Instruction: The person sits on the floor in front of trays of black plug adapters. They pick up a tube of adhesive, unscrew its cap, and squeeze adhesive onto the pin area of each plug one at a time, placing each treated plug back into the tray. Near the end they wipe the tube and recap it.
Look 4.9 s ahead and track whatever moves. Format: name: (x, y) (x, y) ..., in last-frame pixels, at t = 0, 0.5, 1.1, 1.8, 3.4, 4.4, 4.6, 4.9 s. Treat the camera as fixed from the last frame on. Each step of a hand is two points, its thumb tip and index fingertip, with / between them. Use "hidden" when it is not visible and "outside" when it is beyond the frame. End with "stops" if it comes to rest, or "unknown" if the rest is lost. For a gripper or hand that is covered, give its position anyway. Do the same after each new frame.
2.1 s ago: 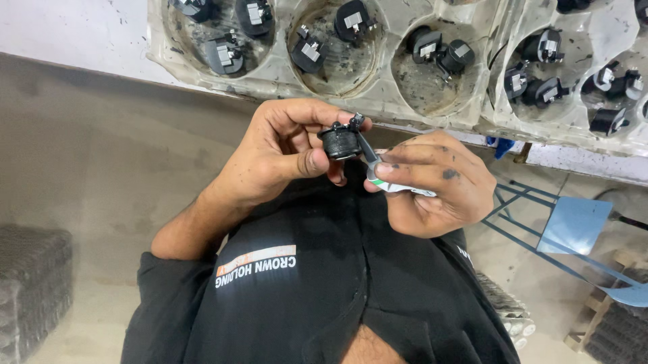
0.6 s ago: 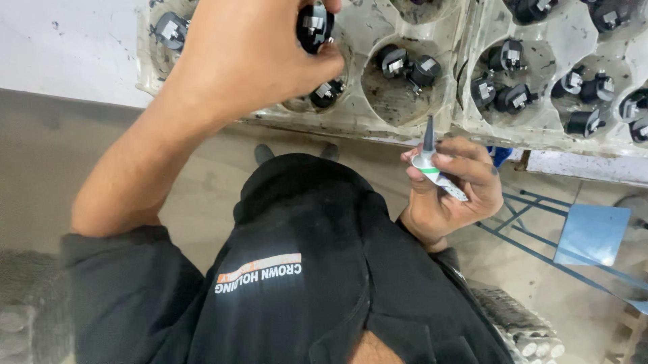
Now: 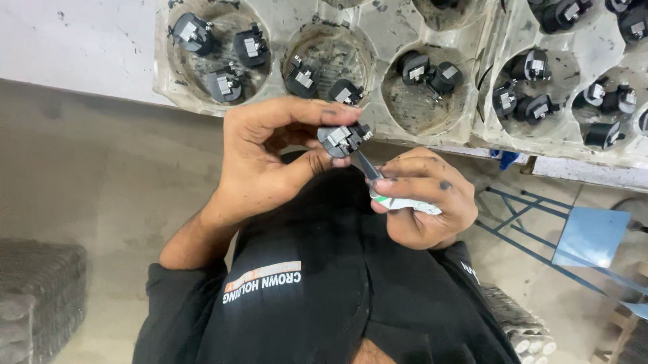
white adhesive tube with dark nozzle: (389, 199) (391, 201) (393, 203) (402, 206) (433, 194) (414, 178) (403, 176) (398, 176)
black plug adapter: (340, 139) (346, 141) (345, 137) (353, 167) (337, 54) (328, 55) stops
black plug adapter: hidden hidden hidden hidden hidden hidden outside (324, 142)
left hand: (337, 148)/(339, 114) (330, 146)/(347, 118) (338, 150)/(349, 110) (346, 185)/(365, 139) (324, 53)/(352, 33) unknown
right hand: (379, 188)/(390, 182) (382, 186)/(387, 184) (381, 188)/(388, 187) (388, 193)/(403, 194) (414, 181)/(440, 180) (395, 165)/(415, 166) (387, 164)/(407, 162) (378, 161)/(396, 161)

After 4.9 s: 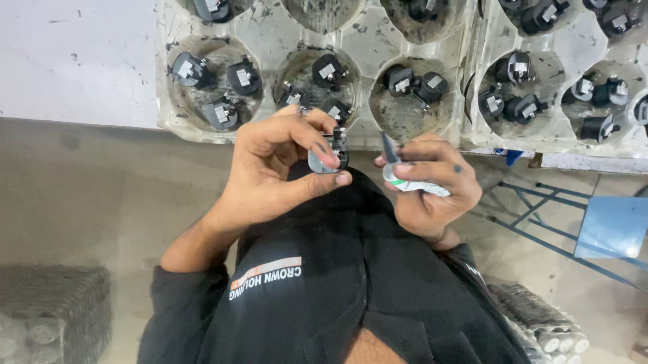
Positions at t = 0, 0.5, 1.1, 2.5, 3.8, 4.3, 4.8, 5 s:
white adhesive tube with dark nozzle: (403, 181) (388, 203) (387, 211) (391, 213) (397, 207) (395, 204) (397, 186) (397, 183)
black plug adapter: (328, 154) (340, 149) (347, 156) (348, 176) hidden hidden hidden hidden
black plug adapter: hidden hidden hidden hidden hidden hidden (297, 41) (302, 133)
left hand: (343, 177)/(332, 155) (343, 164)/(339, 127) (341, 171)/(348, 130) (339, 198)/(353, 154) unknown
right hand: (383, 167)/(401, 167) (384, 185)/(382, 188) (381, 193)/(382, 197) (387, 192)/(385, 195) (384, 193)/(400, 193) (376, 194)/(393, 192) (385, 170)/(393, 170) (382, 172)/(385, 166)

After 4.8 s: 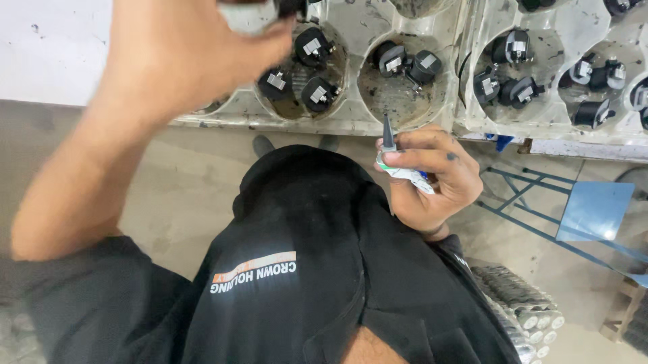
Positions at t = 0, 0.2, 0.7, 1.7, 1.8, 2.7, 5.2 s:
white adhesive tube with dark nozzle: (395, 169) (395, 166) (382, 193) (377, 209) (377, 211) (387, 212) (400, 191)
black plug adapter: (291, 7) (296, 110) (329, 129) (336, 145) (336, 145) (345, 173) hidden
left hand: (283, 45)/(248, 26) (299, 125)/(246, 86) (330, 140)/(330, 103) (332, 161)/(338, 118) (337, 166)/(342, 117) (332, 190)/(353, 155) unknown
right hand: (382, 152)/(391, 153) (379, 154)/(383, 148) (376, 177)/(374, 175) (375, 192)/(367, 197) (370, 195)/(362, 199) (381, 197)/(380, 199) (370, 177)/(388, 174)

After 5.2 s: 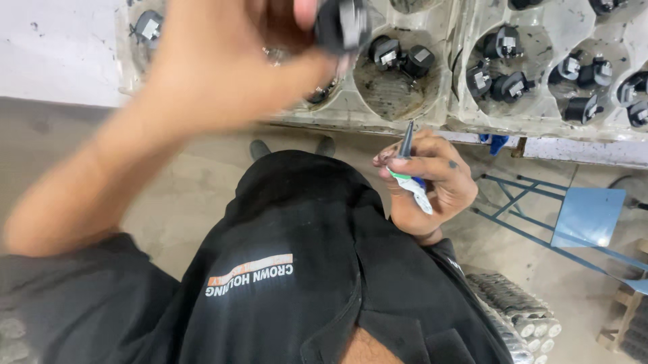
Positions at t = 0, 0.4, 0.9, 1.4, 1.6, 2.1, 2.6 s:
white adhesive tube with dark nozzle: (404, 176) (389, 205) (377, 196) (381, 207) (380, 207) (377, 209) (393, 200)
black plug adapter: hidden (329, 139) (335, 144) (342, 150) (342, 148) (345, 153) (343, 169)
right hand: (374, 163)/(392, 160) (377, 204)/(370, 187) (378, 190)/(366, 184) (381, 198)/(366, 198) (377, 197)/(367, 198) (377, 205)/(369, 197) (386, 195)/(385, 190)

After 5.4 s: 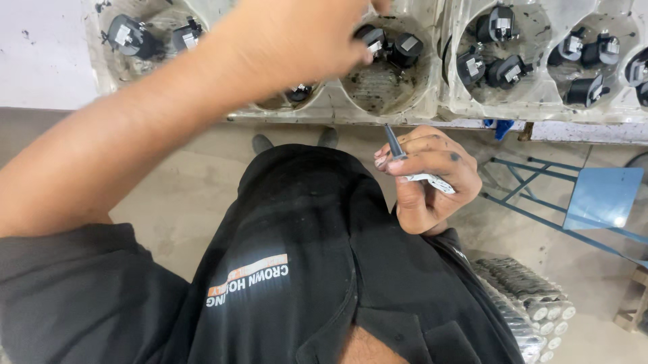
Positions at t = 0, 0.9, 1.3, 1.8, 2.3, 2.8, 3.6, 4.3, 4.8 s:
white adhesive tube with dark nozzle: (412, 173) (430, 177) (390, 199) (381, 191) (386, 195) (393, 196) (387, 196) (377, 202) (460, 175)
black plug adapter: (371, 42) (325, 138) (324, 141) (332, 144) (336, 144) (336, 148) (342, 164) (324, 161) (347, 96)
left hand: (352, 55)/(348, 19) (318, 165)/(325, 103) (327, 157)/(326, 111) (318, 156)/(334, 117) (325, 157)/(339, 115) (334, 166)/(338, 121) (330, 176)/(351, 150) (303, 175)/(336, 148) (342, 117)/(345, 66)
right hand: (394, 165)/(395, 164) (425, 180)/(420, 161) (386, 210)/(375, 193) (372, 201)/(366, 187) (370, 201)/(368, 195) (373, 202)/(373, 196) (364, 209)/(370, 195) (361, 212)/(362, 198) (451, 175)/(476, 156)

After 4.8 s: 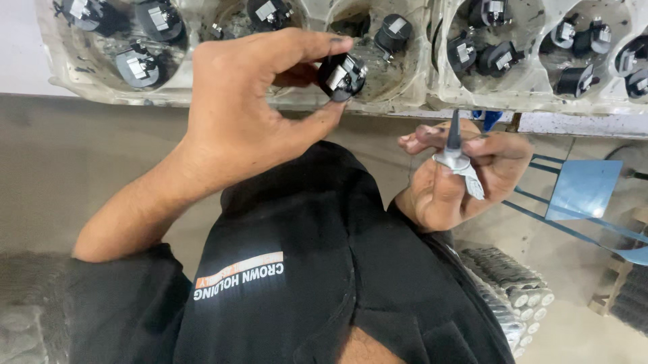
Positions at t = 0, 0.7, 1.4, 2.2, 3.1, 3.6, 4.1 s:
white adhesive tube with dark nozzle: (458, 164) (456, 147) (439, 158) (351, 152) (482, 195) (498, 163) (447, 119)
black plug adapter: (341, 77) (310, 44) (310, 44) (310, 44) (310, 44) hidden hidden
left hand: (336, 101)/(339, 44) (316, 73)/(317, 15) (375, 167)/(334, 123) (336, 156)/(329, 145) (375, 194)/(365, 157) (408, 190)/(417, 179) (409, 150)/(417, 133)
right hand: (449, 165)/(474, 144) (467, 139)/(476, 120) (443, 175)/(461, 149) (348, 167)/(371, 157) (471, 198)/(495, 178) (487, 147)/(503, 148) (427, 111)/(441, 104)

